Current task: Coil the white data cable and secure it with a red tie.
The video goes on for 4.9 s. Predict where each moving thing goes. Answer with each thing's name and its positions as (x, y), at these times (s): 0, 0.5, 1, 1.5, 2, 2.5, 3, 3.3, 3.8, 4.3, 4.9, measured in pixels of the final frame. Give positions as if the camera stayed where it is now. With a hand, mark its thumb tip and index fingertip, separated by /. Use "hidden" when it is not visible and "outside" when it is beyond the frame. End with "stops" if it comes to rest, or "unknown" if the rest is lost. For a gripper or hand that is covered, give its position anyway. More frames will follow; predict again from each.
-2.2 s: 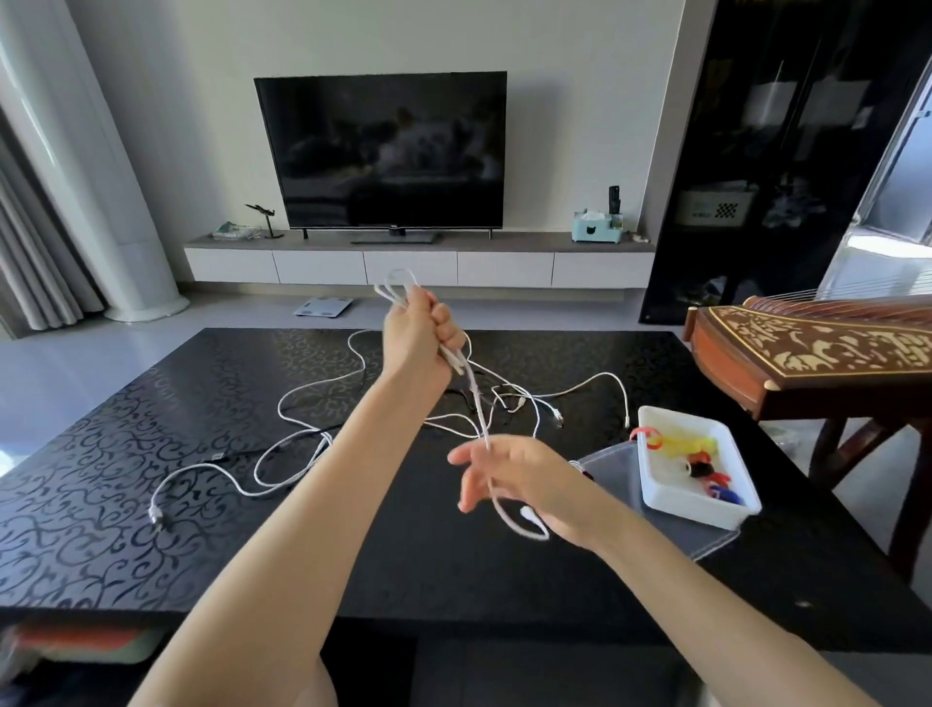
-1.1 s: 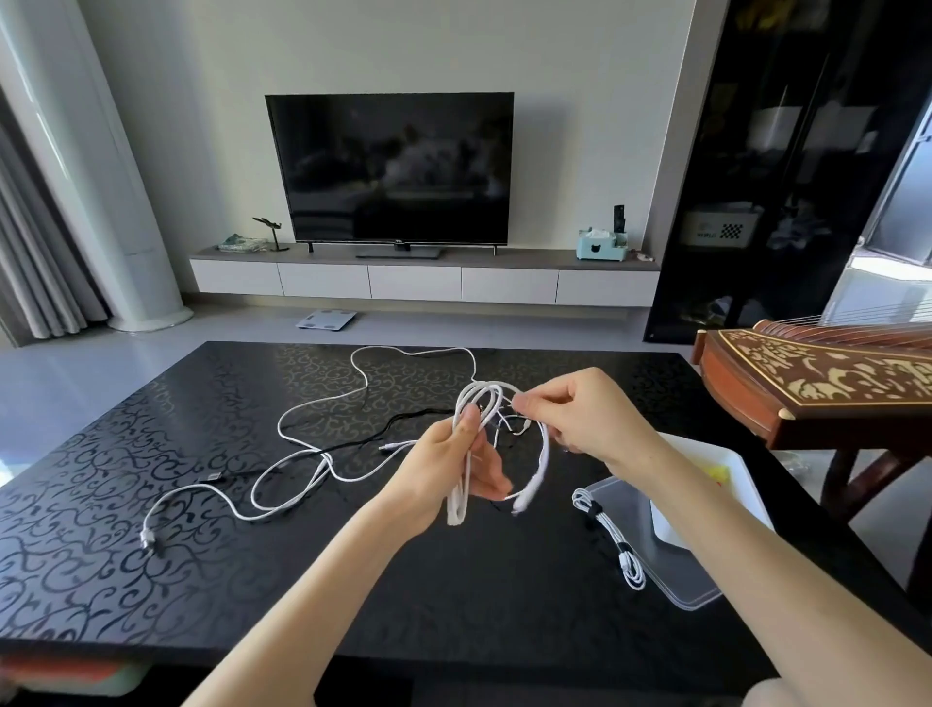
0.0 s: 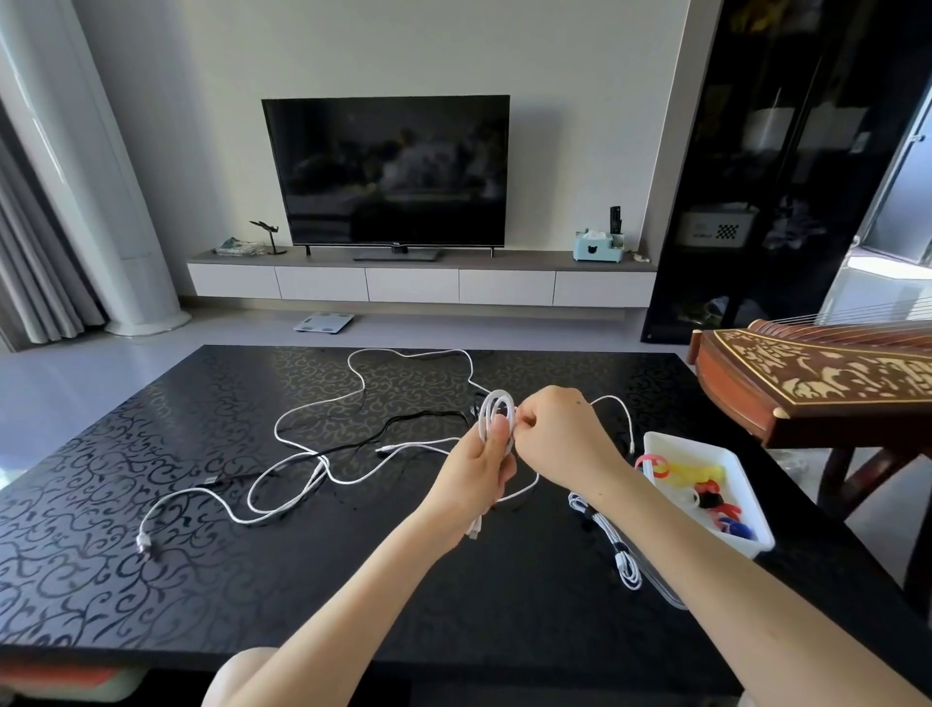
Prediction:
white data cable: (492, 442) (509, 445) (530, 462) (569, 486) (607, 512) (576, 467) (541, 469) (539, 462) (534, 469) (553, 497) (553, 523)
red cable tie: (652, 465) (652, 465) (652, 465) (652, 465) (652, 465) (653, 469) (594, 435) (533, 454) (531, 463) (551, 486) (553, 501)
left hand: (505, 413)/(514, 457) (525, 444)/(516, 447) (546, 438)/(560, 435) (593, 442)/(605, 473) (633, 491)/(637, 523) (582, 444)/(586, 467) (546, 445)/(562, 473) (533, 447)/(546, 480) (522, 442)/(525, 465) (551, 461)/(551, 484) (559, 484)/(568, 511)
right hand: (524, 419)/(531, 450) (493, 415)/(504, 417) (529, 410)/(538, 438) (588, 432)/(594, 455) (628, 485)/(632, 495) (652, 456)/(670, 482) (597, 439)/(593, 449) (538, 449)/(535, 471) (532, 481)/(530, 478) (566, 496)/(559, 492) (562, 458)/(558, 459)

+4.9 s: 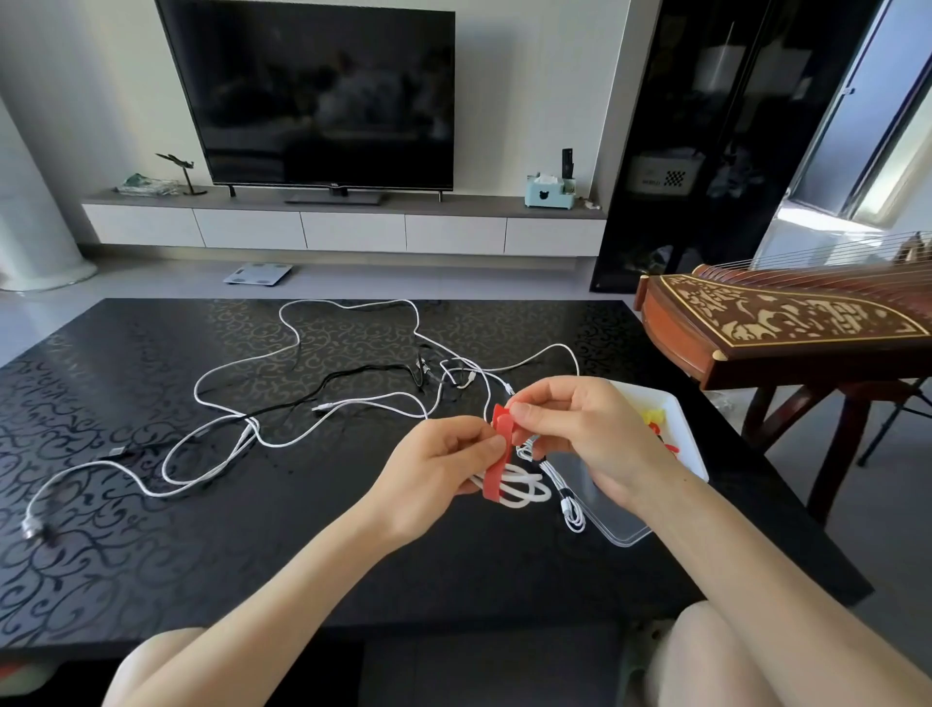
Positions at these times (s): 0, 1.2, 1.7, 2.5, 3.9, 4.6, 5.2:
white data cable: (495, 481) (524, 477) (444, 493) (518, 474) (487, 403) (493, 424) (498, 404)
red cable tie: (497, 456) (517, 441) (507, 422) (535, 444) (501, 418) (515, 404) (512, 393)
left hand: (502, 438)/(511, 467) (510, 459)/(505, 489) (500, 454)/(501, 460) (529, 466)/(516, 473) (483, 374)/(473, 377) (523, 413)/(506, 400) (502, 378)/(480, 372)
right hand: (505, 410)/(501, 411) (517, 382)/(516, 395) (509, 354)/(517, 369) (519, 409)/(524, 421) (502, 436)/(517, 464) (544, 383)/(541, 374) (514, 393)/(508, 416)

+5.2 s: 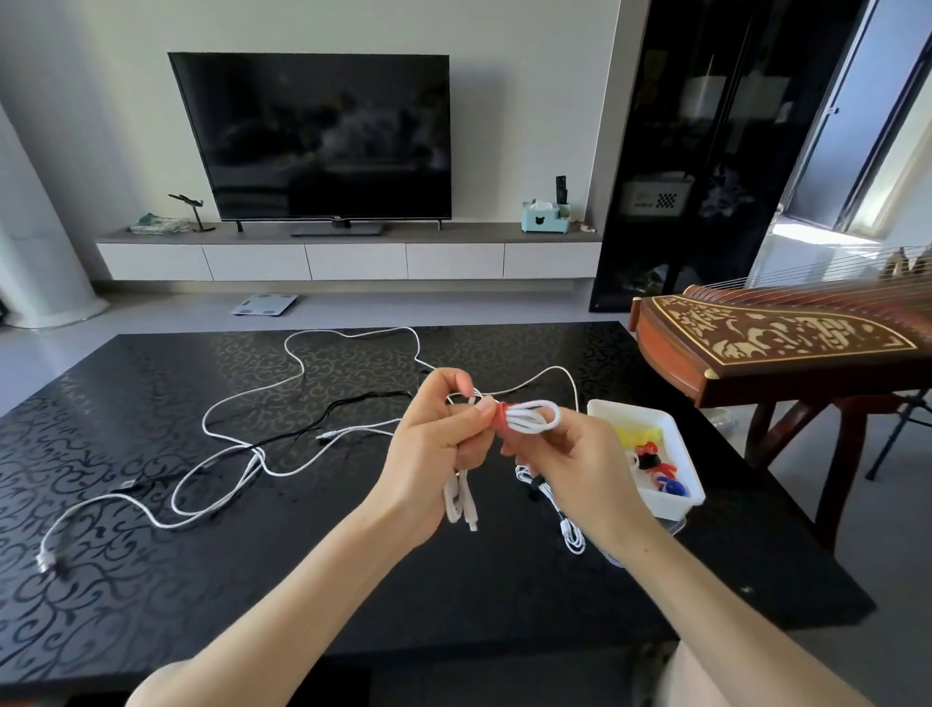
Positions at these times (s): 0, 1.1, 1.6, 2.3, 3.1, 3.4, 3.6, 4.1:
white data cable: (488, 430) (501, 481) (494, 470) (550, 452) (486, 448) (505, 456) (567, 438) (551, 436)
red cable tie: (501, 418) (524, 457) (531, 452) (557, 482) (479, 472) (498, 477) (560, 470) (547, 473)
red cable tie: (664, 471) (664, 471) (664, 471) (664, 471) (636, 450) (634, 439) (627, 438) (591, 436)
black cable tie: (648, 461) (648, 461) (648, 461) (648, 461) (628, 435) (627, 423) (615, 463) (615, 463)
left hand: (490, 405)/(469, 400) (515, 442)/(498, 447) (512, 456)/(527, 464) (561, 444)/(567, 443) (507, 432)/(505, 435) (533, 433)/(522, 436) (601, 429)/(578, 427) (580, 423)/(567, 427)
right hand: (503, 419)/(498, 441) (519, 443)/(524, 474) (543, 441)/(522, 423) (558, 470)/(543, 478) (635, 448)/(635, 460) (634, 434)/(628, 443) (631, 434)/(625, 439) (599, 438)/(595, 446)

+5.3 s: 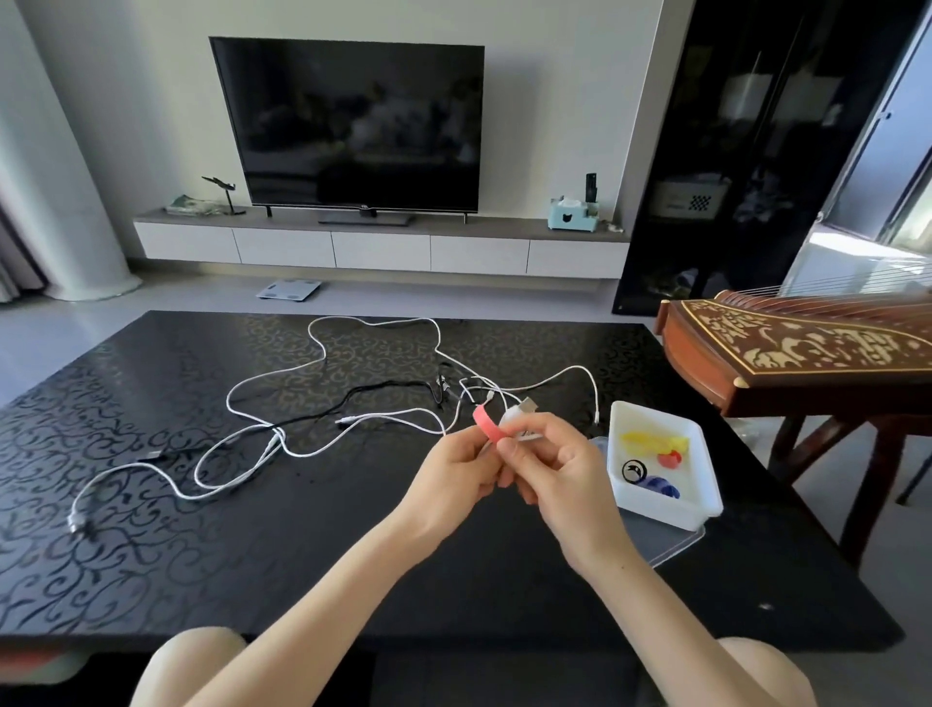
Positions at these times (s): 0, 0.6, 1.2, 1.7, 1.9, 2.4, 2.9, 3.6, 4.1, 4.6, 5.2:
white data cable: (495, 436) (518, 431) (561, 452) (553, 524) (551, 536) (535, 546) (539, 547) (562, 553) (546, 553) (588, 530) (610, 519)
red cable tie: (489, 426) (521, 432) (566, 453) (558, 497) (559, 505) (542, 518) (542, 532) (581, 528) (601, 508) (620, 503) (621, 505)
left hand: (501, 449)/(514, 467) (518, 403)/(526, 449) (562, 414)/(570, 452) (567, 484)/(555, 516) (570, 492)/(554, 533) (551, 500)/(540, 531) (562, 507)/(544, 530) (555, 551)/(574, 560) (591, 539)/(570, 538) (604, 530)/(628, 508) (620, 522)/(631, 515)
right hand: (500, 439)/(496, 432) (528, 456)/(556, 430) (565, 483)/(572, 499) (579, 460)/(562, 459) (572, 464)/(571, 450) (555, 481)/(555, 490) (559, 499)/(550, 505) (598, 465)/(600, 485) (601, 435)/(603, 452) (616, 435)/(612, 455) (612, 489)/(618, 497)

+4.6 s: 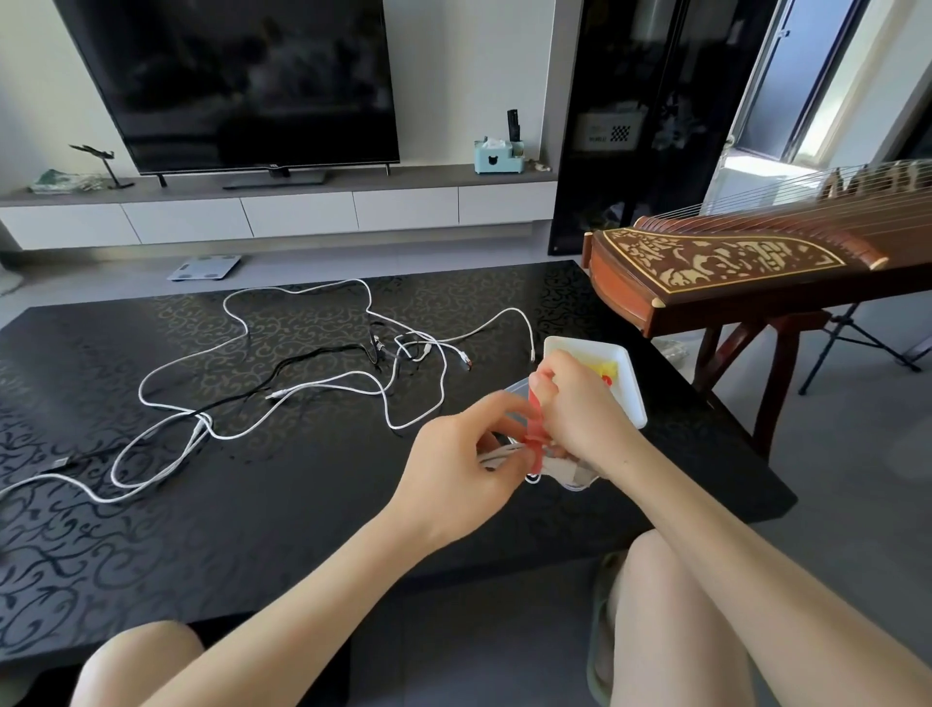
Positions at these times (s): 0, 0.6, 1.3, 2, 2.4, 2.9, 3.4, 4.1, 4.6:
white data cable: (510, 458) (526, 443) (494, 421) (518, 397) (555, 353) (535, 397) (540, 401) (539, 374) (557, 373)
red cable tie: hidden hidden (473, 456) (507, 433) (502, 433) (494, 432) (486, 432) hidden hidden
red cable tie: (536, 427) (535, 429) (520, 399) (541, 367) (554, 386) (573, 373) (550, 380) (532, 388) (539, 371)
left hand: (526, 455)/(543, 430) (535, 445)/(543, 435) (522, 404)/(523, 411) (534, 366)/(539, 380) (522, 351)/(527, 363) (530, 389)/(535, 386) (550, 395)/(549, 409) (525, 368)/(516, 374) (519, 373)/(540, 383)
right hand: (535, 365)/(533, 385) (539, 418)/(541, 423) (525, 415)/(513, 403) (556, 371)/(539, 365) (547, 384)/(540, 406) (558, 372)/(548, 373) (559, 388)/(536, 337) (530, 401)/(528, 416) (537, 388)/(524, 397)

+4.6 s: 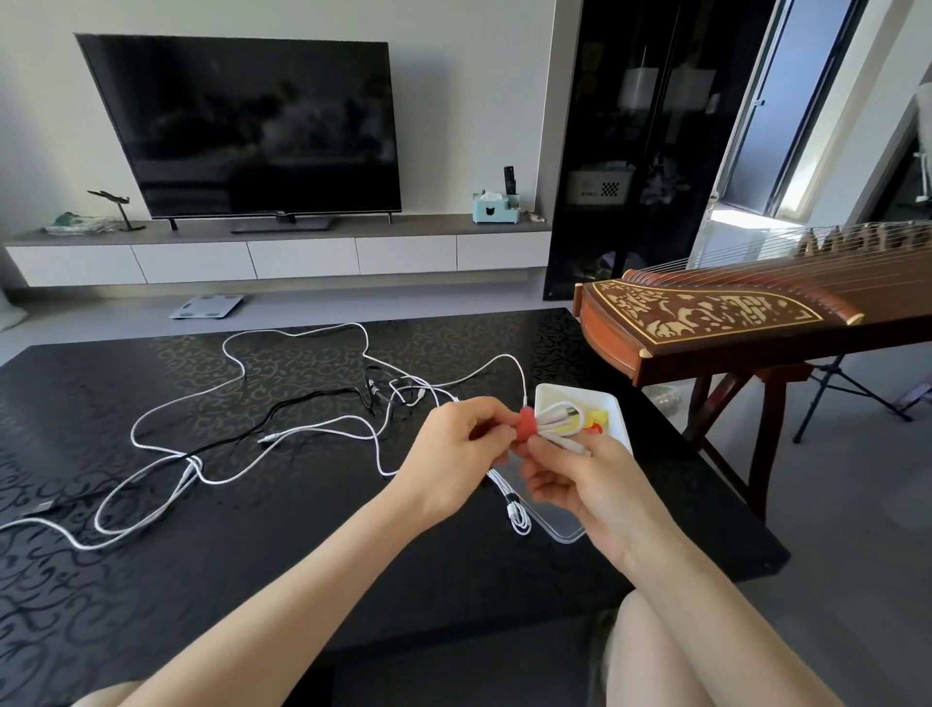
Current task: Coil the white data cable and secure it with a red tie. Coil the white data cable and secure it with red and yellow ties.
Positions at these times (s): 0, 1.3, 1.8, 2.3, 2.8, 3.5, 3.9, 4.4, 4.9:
white data cable: (542, 427) (525, 475) (512, 465) stops
red cable tie: (524, 424) (523, 472) (521, 479) stops
white data cable: (431, 399) (431, 399) (431, 399) (341, 406) (337, 206) (318, 399) (323, 410) (282, 409) (292, 438)
left hand: (506, 426)/(526, 437) (454, 478)/(460, 471) (403, 472)/(402, 442) (323, 466)/(322, 467) (255, 358)/(250, 401) (246, 300)/(269, 318) (283, 302)/(312, 297) (320, 328)/(332, 366) (214, 292)/(232, 328)
right hand: (523, 440)/(510, 450) (518, 468)/(535, 486) (478, 491)/(481, 481) (376, 446)/(375, 451) (405, 215)/(394, 225) (409, 427)/(399, 437) (359, 376)/(345, 361) (347, 408)/(348, 422) (397, 446)/(394, 464)

